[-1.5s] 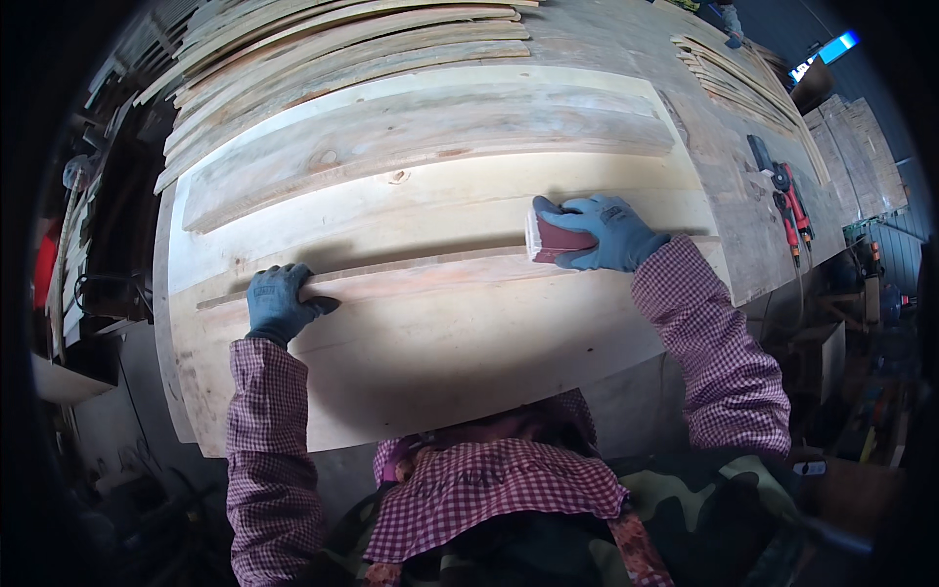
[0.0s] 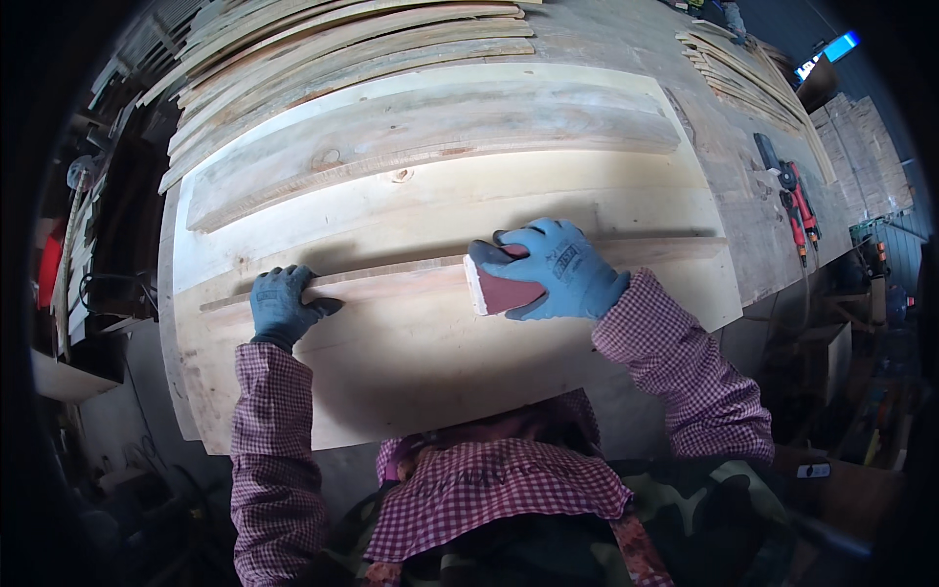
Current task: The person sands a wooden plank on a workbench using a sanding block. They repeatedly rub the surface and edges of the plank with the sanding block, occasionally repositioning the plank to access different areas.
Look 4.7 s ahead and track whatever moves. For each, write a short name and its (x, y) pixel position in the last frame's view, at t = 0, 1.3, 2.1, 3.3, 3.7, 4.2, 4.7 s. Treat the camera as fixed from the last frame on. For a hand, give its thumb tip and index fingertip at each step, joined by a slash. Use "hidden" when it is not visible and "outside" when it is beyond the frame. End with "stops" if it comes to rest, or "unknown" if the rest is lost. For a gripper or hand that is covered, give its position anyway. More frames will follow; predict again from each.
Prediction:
red sanding block: (502, 282) (664, 248) (642, 215) (438, 232) (590, 234) (396, 282) (678, 228)
long narrow wooden plank: (462, 270) (482, 276) (490, 258) (460, 259) (450, 262) (473, 263) (484, 275)
left hand: (333, 306)/(308, 281) (334, 307)/(314, 290) (332, 298)/(306, 270) (343, 293)/(321, 261) (343, 297)/(331, 240) (351, 318)/(331, 257) (282, 319)/(270, 283)
right hand: (512, 310)/(477, 250) (643, 253)/(654, 223) (621, 230)/(658, 195) (445, 256)/(446, 202) (577, 256)/(594, 208) (406, 312)/(392, 252) (655, 234)/(686, 213)

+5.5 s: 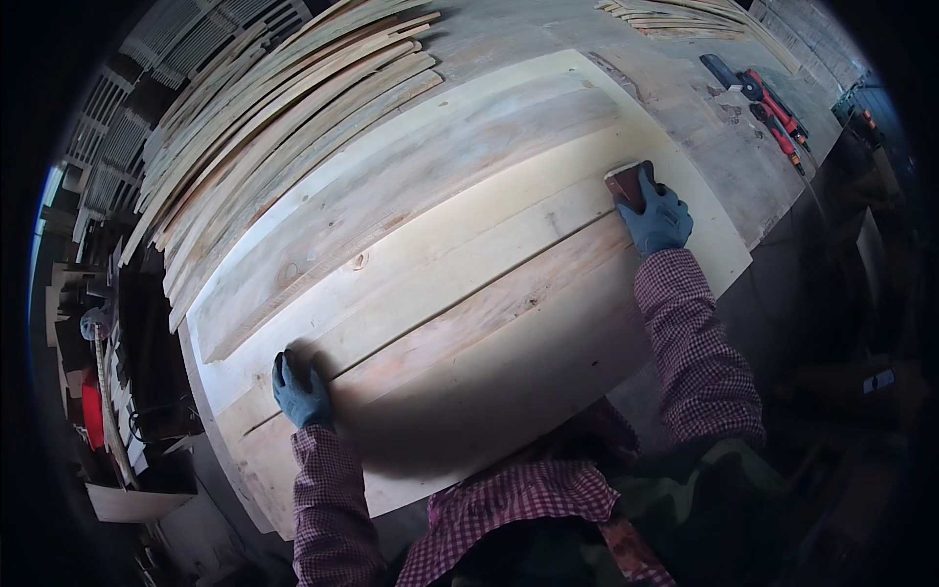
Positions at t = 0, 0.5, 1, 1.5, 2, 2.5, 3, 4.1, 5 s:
red sanding block: (631, 188) (439, 325) (471, 293) (656, 185) (456, 298) (437, 329) (653, 197) (446, 349) (641, 236)
long narrow wooden plank: (469, 318) (474, 322) (475, 318) (492, 305) (476, 310) (473, 320) (483, 328) (486, 342) (500, 343)
left hand: (308, 368)/(285, 352) (302, 370)/(295, 349) (307, 361)/(279, 336) (317, 365)/(298, 345) (372, 379)/(345, 341) (389, 393)/(362, 374) (392, 394)/(369, 383) (389, 409)/(378, 387) (389, 426)/(381, 396)
right hand: (611, 206)/(638, 168) (451, 347)/(438, 282) (476, 320)/(480, 261) (641, 200)/(673, 168) (463, 323)/(460, 260) (448, 355)/(428, 298) (628, 219)/(660, 181) (465, 371)/(451, 309) (633, 261)/(651, 215)

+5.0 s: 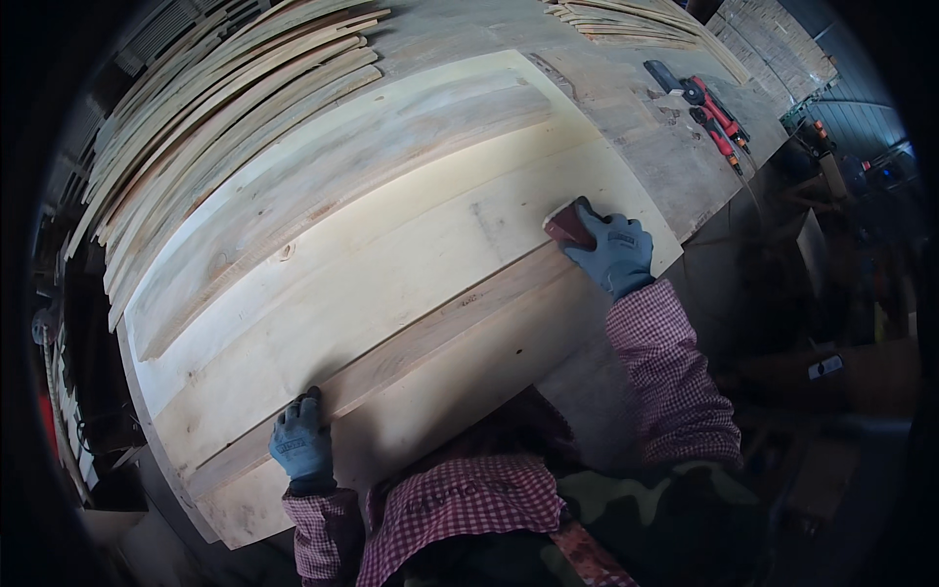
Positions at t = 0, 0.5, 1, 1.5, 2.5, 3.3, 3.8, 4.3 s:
red sanding block: (571, 226) (464, 297) (467, 246) (589, 187) (601, 194) (544, 178) (350, 278) (374, 255)
long narrow wooden plank: (428, 336) (421, 326) (418, 313) (411, 300) (406, 306) (384, 297) (375, 289) (373, 292)
left hand: (322, 423)/(312, 392) (315, 405)/(306, 382) (314, 396)/(297, 374) (310, 379)/(288, 339) (302, 405)/(260, 348) (274, 381)/(259, 363) stops
right hand: (561, 251)/(581, 206) (472, 313)/(480, 252) (462, 279)/(480, 220) (571, 205)/(599, 171) (579, 212)/(601, 175) (528, 202)/(552, 154) (367, 301)/(346, 242) (384, 280)/(378, 226)

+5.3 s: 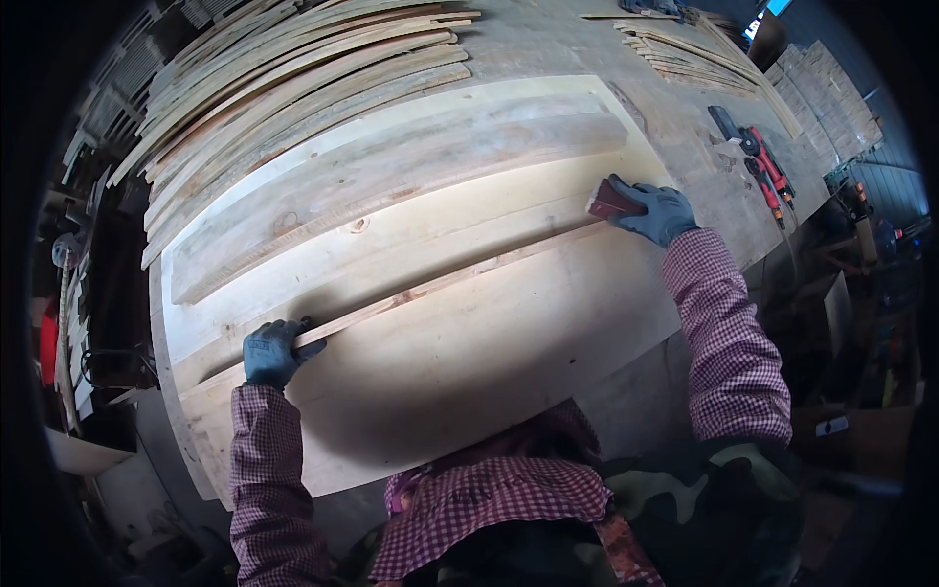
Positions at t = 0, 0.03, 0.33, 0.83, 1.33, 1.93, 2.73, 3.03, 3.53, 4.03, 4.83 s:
red sanding block: (615, 201) (634, 201) (486, 246) (616, 217) (504, 240) (435, 266) (518, 230) (581, 207) (614, 195) (439, 264) (473, 266)
long narrow wooden plank: (440, 283) (443, 282) (432, 285) (445, 297) (436, 284) (433, 276) (434, 274) (440, 273) (441, 275) (409, 289) (435, 292)
left hand: (319, 342)/(304, 326) (321, 341)/(306, 325) (316, 345)/(299, 326) (323, 359)/(304, 327) (313, 347)/(295, 330) (310, 340)/(294, 327) (312, 340)/(296, 328) (314, 341)/(298, 329) (319, 339)/(304, 327) (317, 340)/(300, 328) (312, 359)/(291, 331)
right hand: (599, 231)/(595, 186) (631, 220)/(631, 179) (490, 262)/(480, 221) (614, 233)/(608, 196) (506, 269)/(502, 211) (441, 293)/(440, 230) (522, 257)/(511, 197) (586, 233)/(577, 177) (616, 222)/(607, 171) (457, 285)/(419, 239) (480, 286)/(467, 239)

